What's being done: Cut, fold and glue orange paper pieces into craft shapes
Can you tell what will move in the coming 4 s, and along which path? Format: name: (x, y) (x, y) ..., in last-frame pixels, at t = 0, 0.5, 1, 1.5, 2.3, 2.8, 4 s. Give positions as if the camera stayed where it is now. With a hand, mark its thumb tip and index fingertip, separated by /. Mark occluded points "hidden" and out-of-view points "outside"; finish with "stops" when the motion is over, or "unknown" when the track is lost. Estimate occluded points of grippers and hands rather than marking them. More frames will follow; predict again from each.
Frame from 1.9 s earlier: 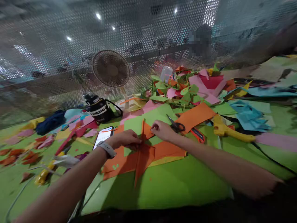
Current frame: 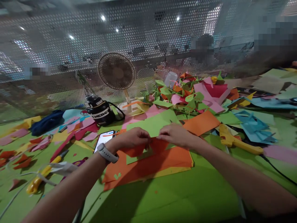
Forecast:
folded orange paper shape: (149, 145) (151, 121) (138, 135) (150, 150) (151, 151) stops
left hand: (153, 143)/(150, 149) (140, 119)/(145, 127) (146, 130)/(148, 131) (157, 145)/(157, 150) (156, 140)/(154, 144) (160, 148)/(160, 148) (160, 145)/(152, 152)
right hand: (158, 138)/(161, 141) (155, 131)/(158, 128) (150, 151)/(152, 146) (153, 129)/(155, 135) (152, 134)/(155, 136) (150, 143)/(153, 141) (152, 132)/(157, 134)

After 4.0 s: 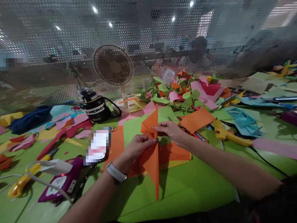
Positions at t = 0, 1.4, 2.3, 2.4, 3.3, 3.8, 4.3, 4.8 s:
folded orange paper shape: (152, 147) (143, 147) (140, 132) (137, 132) (150, 145) (150, 144) stops
left hand: (160, 139)/(152, 147) (149, 137)/(146, 139) (146, 134)/(143, 138) (147, 136)/(143, 139) (149, 147)/(152, 136) (158, 167)/(156, 142) (153, 156)/(156, 140) (152, 156)/(157, 138)
right hand: (152, 127)/(157, 129) (195, 101)/(187, 102) unknown

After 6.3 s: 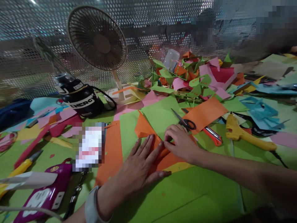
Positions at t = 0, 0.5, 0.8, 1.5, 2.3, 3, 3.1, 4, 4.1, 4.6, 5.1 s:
folded orange paper shape: (152, 139) (153, 139) (152, 140) (151, 138) (152, 139) (152, 141) (153, 142) (154, 145) (155, 145) (153, 144) (154, 147)
left hand: (164, 177)/(164, 144) (168, 184)/(167, 147) (169, 182)/(165, 147) (171, 181)/(162, 149) (170, 180)/(164, 147) (170, 180)/(162, 149) (171, 183)/(161, 149) (166, 193)/(159, 164) (167, 194)/(157, 166) (168, 194)/(156, 169) (163, 200)/(153, 172)
right hand: (165, 141)/(166, 143) (162, 139)/(165, 141) (160, 140)/(164, 141) (165, 161)/(160, 146) (163, 162)/(159, 145) (165, 173)/(158, 145) (166, 174)/(158, 145) (166, 166)/(159, 141) (164, 155)/(162, 140) (164, 161)/(175, 153) (167, 161)/(175, 152)

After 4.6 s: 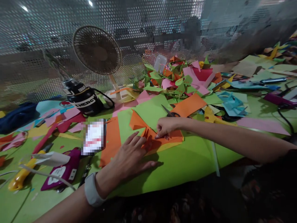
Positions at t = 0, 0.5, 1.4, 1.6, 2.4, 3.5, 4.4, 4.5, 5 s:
folded orange paper shape: (146, 131) (146, 133) (146, 131) (146, 130) (128, 157) (122, 157) (147, 129) (146, 128) (144, 131)
left hand: (157, 165)/(149, 151) (153, 169)/(146, 153) (141, 120)/(135, 122) (138, 125)/(142, 124) (123, 118)/(127, 120) (109, 123)/(114, 124) (145, 139)/(147, 126) (145, 139)/(147, 127) (140, 131)/(145, 132)
right hand: (154, 143)/(163, 137) (157, 143)/(164, 137) (157, 124)/(158, 125) (157, 117)/(155, 118) (135, 150)/(133, 148) (131, 150)/(122, 147) (152, 125)/(150, 121) (153, 131)/(150, 128) (142, 153)/(142, 144)

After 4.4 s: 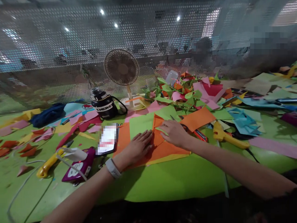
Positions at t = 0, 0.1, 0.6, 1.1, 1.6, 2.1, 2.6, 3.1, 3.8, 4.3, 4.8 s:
left hand: (152, 147)/(155, 134) (153, 147)/(155, 135) (149, 139)/(153, 140) (147, 137)/(151, 138) (150, 142)/(153, 137) (151, 146)/(154, 138) (151, 146)/(154, 138) (151, 148)/(157, 142) (151, 149)/(157, 144) (152, 150)/(156, 144) (152, 151)/(155, 145)
right hand: (160, 134)/(158, 130) (161, 140)/(158, 137) (149, 160)/(149, 151) (147, 162)/(146, 156) (157, 162)/(158, 155) (158, 160)/(159, 154) (162, 156)/(161, 151) (155, 141)/(155, 137) (155, 138)/(158, 140) (157, 143)/(156, 145) (154, 137)/(157, 139)

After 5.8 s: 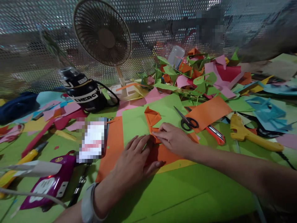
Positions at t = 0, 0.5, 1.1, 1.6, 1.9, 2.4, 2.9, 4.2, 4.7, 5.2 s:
left hand: (163, 164)/(156, 142) (165, 165)/(160, 139) (161, 167)/(158, 138) (161, 167)/(157, 136) (161, 167)/(158, 137) (160, 168)/(158, 139) (160, 167)/(160, 139) (163, 164)/(159, 138) (162, 163)/(157, 139) (151, 158)/(153, 144)
right hand: (158, 137)/(151, 135) (159, 137)/(151, 136) (161, 134)/(156, 127) (160, 136)/(155, 128) (159, 136)/(156, 128) (160, 136)/(156, 128) (160, 136)/(156, 128) (159, 130)/(159, 132) (145, 129)/(161, 130) (146, 130)/(159, 128)

